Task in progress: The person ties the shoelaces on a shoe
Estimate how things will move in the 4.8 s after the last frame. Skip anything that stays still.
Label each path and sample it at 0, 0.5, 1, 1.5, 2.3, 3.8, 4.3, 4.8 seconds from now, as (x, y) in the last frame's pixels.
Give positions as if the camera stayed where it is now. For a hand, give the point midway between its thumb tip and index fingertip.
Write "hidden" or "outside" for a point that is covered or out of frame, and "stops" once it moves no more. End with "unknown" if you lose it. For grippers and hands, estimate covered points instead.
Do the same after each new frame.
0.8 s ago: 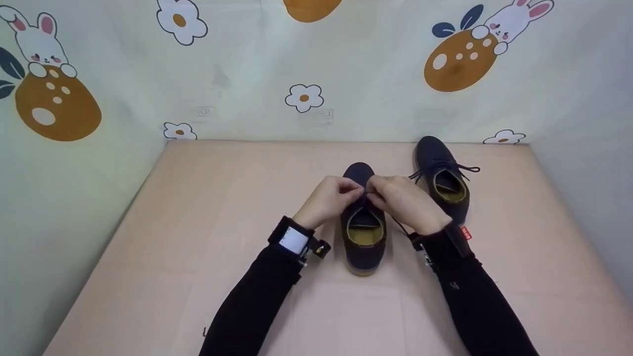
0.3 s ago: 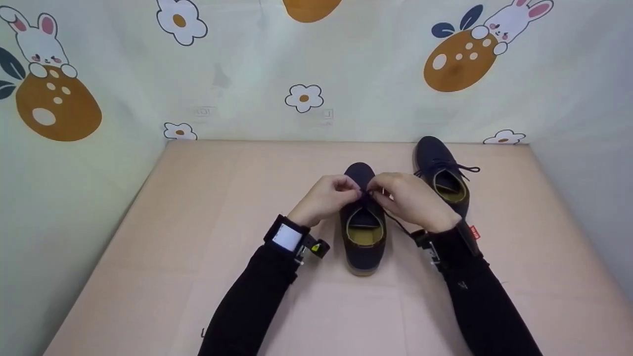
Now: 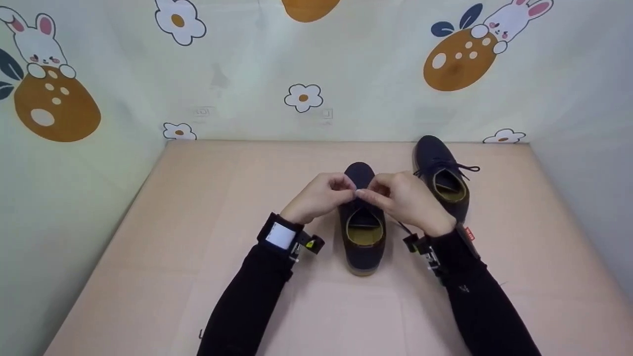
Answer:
left hand: (352, 197) (338, 201) (332, 193) (319, 198) (309, 207) (325, 200) (316, 202) (316, 203)
right hand: (363, 198) (375, 202) (379, 198) (386, 200) (398, 208) (391, 201) (395, 199) (397, 209)

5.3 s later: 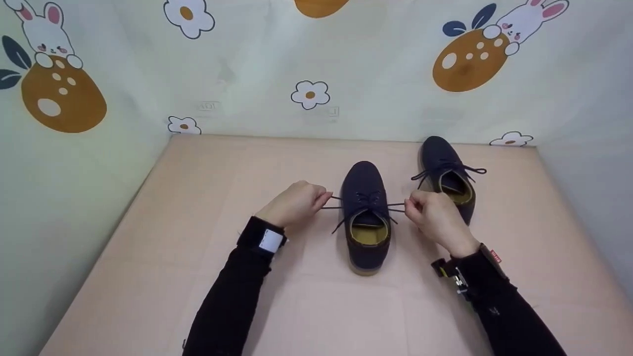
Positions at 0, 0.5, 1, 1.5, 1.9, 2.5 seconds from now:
navy lace-up shoe: (366, 219) (366, 219) (366, 219) (366, 219) (365, 214) (359, 184)
left hand: (319, 203) (316, 201) (316, 203) (344, 234) (343, 224) (339, 188)
right hand: (409, 210) (407, 208) (405, 202) (383, 232) (379, 228) (370, 191)

